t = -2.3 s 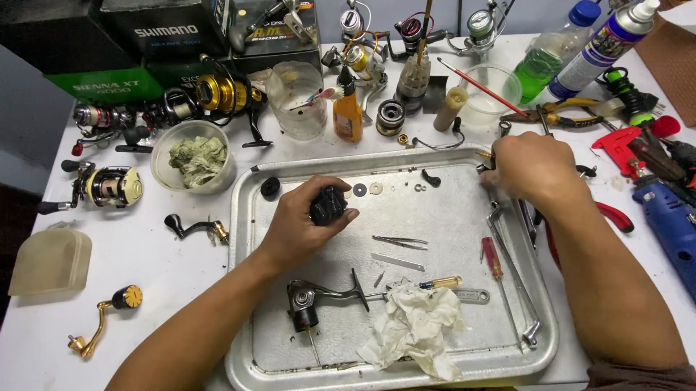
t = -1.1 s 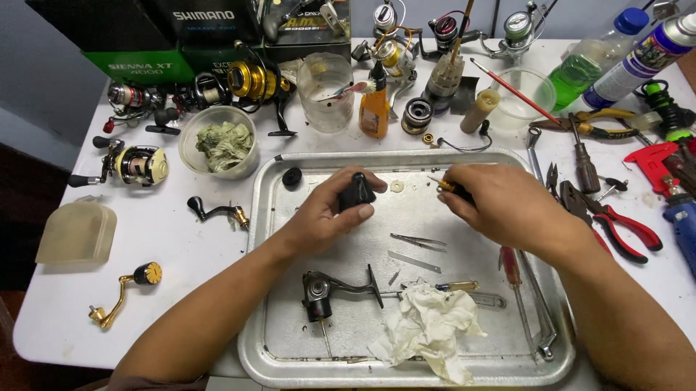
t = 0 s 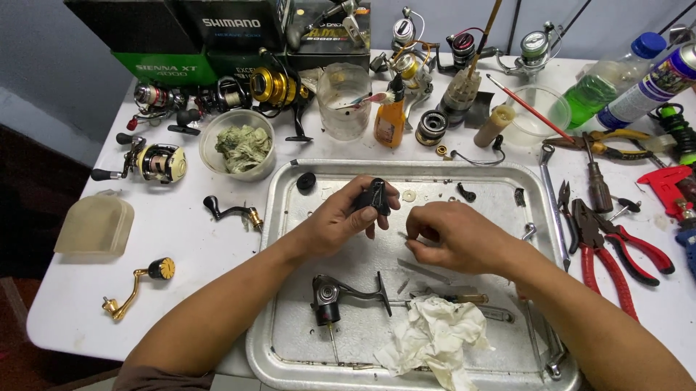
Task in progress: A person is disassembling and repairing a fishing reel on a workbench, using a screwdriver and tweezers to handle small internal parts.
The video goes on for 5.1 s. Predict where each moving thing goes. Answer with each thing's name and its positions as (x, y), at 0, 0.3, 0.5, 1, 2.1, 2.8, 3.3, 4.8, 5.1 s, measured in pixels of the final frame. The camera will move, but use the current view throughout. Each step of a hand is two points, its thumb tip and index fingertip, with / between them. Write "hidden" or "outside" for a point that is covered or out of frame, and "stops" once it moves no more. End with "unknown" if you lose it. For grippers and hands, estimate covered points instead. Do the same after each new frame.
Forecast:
black reel rotor: (373, 200) (366, 203) (366, 206) (367, 208) (377, 216) (379, 220) (377, 217) (360, 208) (358, 207)
metal tweezers: (415, 240) (417, 209) (420, 203) (414, 218) (421, 216) (415, 219) (412, 218) (413, 208) (416, 208)
left hand: (375, 209)/(393, 191) (390, 222)/(387, 191) (392, 221)/(387, 195) (391, 224)/(388, 199) (395, 236)/(396, 211) (402, 242)/(391, 209) (398, 230)/(393, 212) (388, 211)/(386, 206) (385, 210)/(383, 207)
right hand: (411, 251)/(415, 241) (430, 207)/(430, 200) (427, 206)/(428, 197) (408, 220)/(399, 209) (426, 215)/(419, 211) (421, 219)/(410, 215) (422, 222)/(414, 218) (421, 214)/(417, 209) (423, 212)/(419, 209)

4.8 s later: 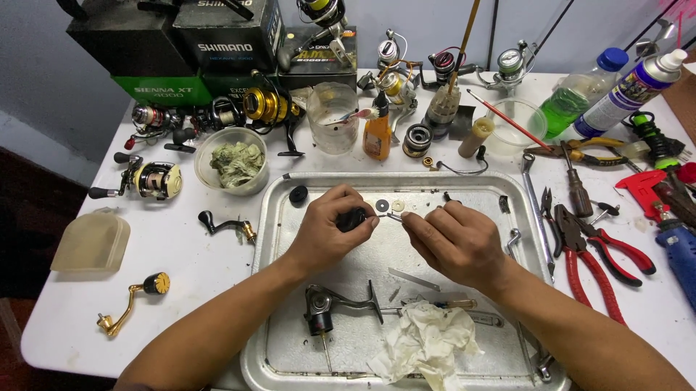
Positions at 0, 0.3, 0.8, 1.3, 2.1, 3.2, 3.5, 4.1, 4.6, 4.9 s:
black reel rotor: (350, 219) (348, 219) (342, 211) (349, 216) (352, 219) (370, 241) (371, 241) (356, 222) (360, 219) (370, 230)
metal tweezers: (397, 217) (398, 218) (450, 170) (480, 204) (492, 203) (419, 248) (418, 248) (501, 202) (506, 199) (482, 208)
small metal pin: (382, 215) (382, 216) (428, 208) (464, 201) (479, 200) stops
small metal spring: hidden hidden (374, 205) (378, 211) (386, 215) (400, 244) (402, 243) (486, 203) stops
left hand: (377, 222)/(375, 217) (374, 221)/(372, 218) (368, 211)/(366, 208) (373, 216)/(372, 210) (376, 220)/(375, 213) (392, 247)/(392, 243) (393, 249)/(393, 244) (386, 233)/(382, 224) (383, 235)/(386, 218) (395, 252)/(392, 228)
right hand: (407, 223)/(404, 219) (409, 221)/(405, 219) (450, 180)/(454, 177) (482, 206)/(484, 199) (492, 207)/(497, 201) (424, 251)/(418, 243) (425, 252)/(419, 245) (505, 208)/(505, 197) (503, 204)/(509, 196) (471, 221)/(475, 204)

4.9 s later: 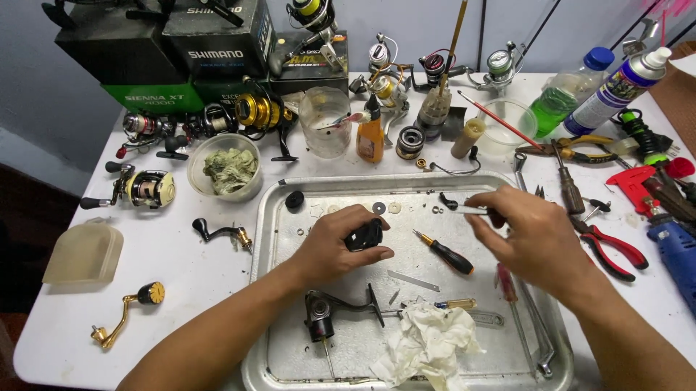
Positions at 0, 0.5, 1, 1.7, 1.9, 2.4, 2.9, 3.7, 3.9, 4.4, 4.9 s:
black reel rotor: (364, 235) (367, 237) (365, 233) (366, 236) (366, 238) (364, 230) (359, 224) (357, 219) (358, 221) (360, 216) (357, 207)
metal tweezers: (474, 210) (404, 235) (407, 229) (400, 232) (399, 236) (431, 211) (487, 208) (483, 218) (478, 219) (436, 279) (430, 274)
bent wire lever: hidden hidden hidden hidden hidden (408, 214) (470, 212) stops
left hand: (390, 256)/(386, 232) (393, 252)/(382, 226) (392, 250)/(381, 225) (391, 252)/(383, 228) (391, 253)/(384, 229) (390, 247)/(379, 220) (385, 244)/(377, 222) (373, 239)/(370, 208) (374, 240)/(371, 211) (369, 224)/(377, 215) (339, 199)/(366, 197)
right hand: (464, 223)/(467, 206) (407, 240)/(405, 232) (409, 237)/(407, 225) (398, 237)/(394, 224) (397, 240)/(395, 232) (425, 220)/(428, 211) (489, 217)/(496, 213) (484, 226)/(489, 219) (476, 224)/(480, 217) (432, 288)/(437, 275) (424, 284)/(442, 271)

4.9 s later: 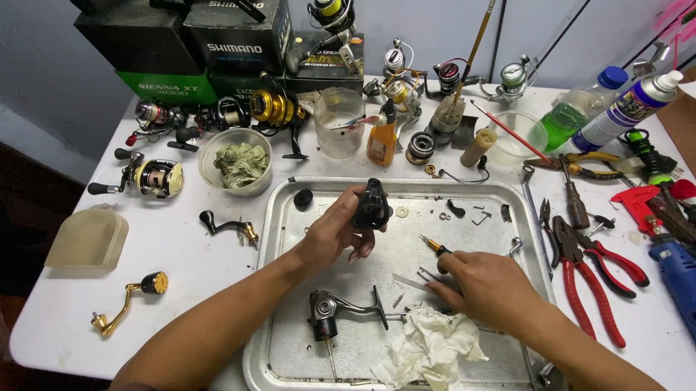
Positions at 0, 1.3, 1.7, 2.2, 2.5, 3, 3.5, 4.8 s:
black reel rotor: (371, 207) (383, 228) (378, 222) (375, 216) (374, 218) (377, 227) (386, 236) (389, 235)
metal tweezers: (437, 278) (436, 276) (436, 276) (436, 276) (436, 276) (432, 267) (451, 255) (411, 239)
crumpled white tissue: (431, 348) (431, 348) (431, 348) (431, 348) (412, 356) (419, 351) stops
left hand: (354, 198)/(380, 198) (374, 203)/(391, 210) (362, 197)/(387, 192) (358, 198)/(377, 191) (355, 201)/(377, 193) (357, 221)/(386, 203) (371, 244)/(390, 219) (380, 241)/(393, 218)
right hand: (429, 288)/(448, 276) (418, 230)/(421, 203) (450, 265)/(457, 246) (442, 339)/(425, 300) (427, 337)/(439, 340) (447, 284)/(450, 275) (453, 269)/(456, 256) (411, 252)/(415, 240)

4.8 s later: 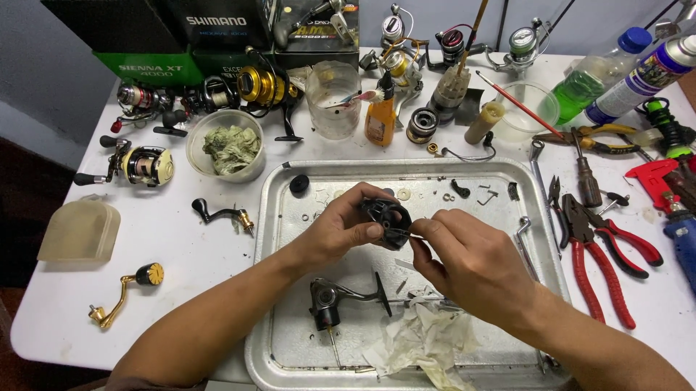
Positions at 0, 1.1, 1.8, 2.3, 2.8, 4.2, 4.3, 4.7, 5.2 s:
black reel rotor: (388, 223) (389, 227) (379, 215) (369, 211) (360, 203) (339, 187) (340, 187) (355, 198) (367, 204)
metal tweezers: (410, 234) (413, 234) (427, 212) (428, 198) (425, 195) (400, 220) (404, 217) (401, 214) (417, 214)
left hand: (379, 229)/(393, 204) (377, 234)/(395, 208) (361, 214)/(388, 192) (345, 199)/(382, 185) (335, 190)/(369, 176) (314, 162)/(345, 159) (315, 162)/(346, 160) (333, 180)/(361, 163) (347, 199)/(369, 181)
right hand: (413, 240)/(416, 228) (418, 242)/(420, 232) (435, 220)/(430, 214) (439, 201)/(434, 197) (435, 200)/(431, 197) (403, 224)/(410, 219) (408, 222)/(414, 214) (405, 220)/(406, 210) (420, 221)/(421, 211)

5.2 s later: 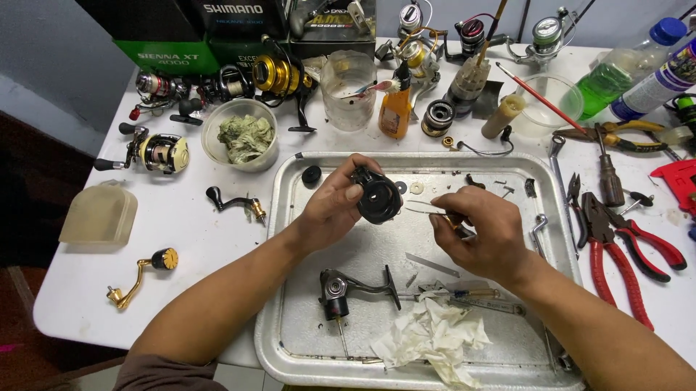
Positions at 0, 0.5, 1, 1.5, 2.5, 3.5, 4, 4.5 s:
black reel rotor: (377, 197) (385, 199) (393, 200) (387, 188) (383, 193) (386, 190) (398, 204) (395, 200)
metal tweezers: (427, 207) (443, 209) (433, 208) (439, 183) (448, 181) (396, 251) stops
left hand: (357, 191)/(380, 173) (387, 223)/(384, 171) (402, 226)/(399, 183) (376, 197)/(373, 172) (386, 199)/(392, 182) (389, 195)/(395, 173) (397, 207)/(409, 176) (391, 196)/(404, 170)
right hand: (431, 215)/(432, 204) (448, 215)/(447, 205) (439, 211)/(435, 203) (448, 190)/(439, 184) (456, 190)/(449, 183) (412, 218)/(411, 215) (428, 201)/(422, 180) (419, 219)/(411, 201)

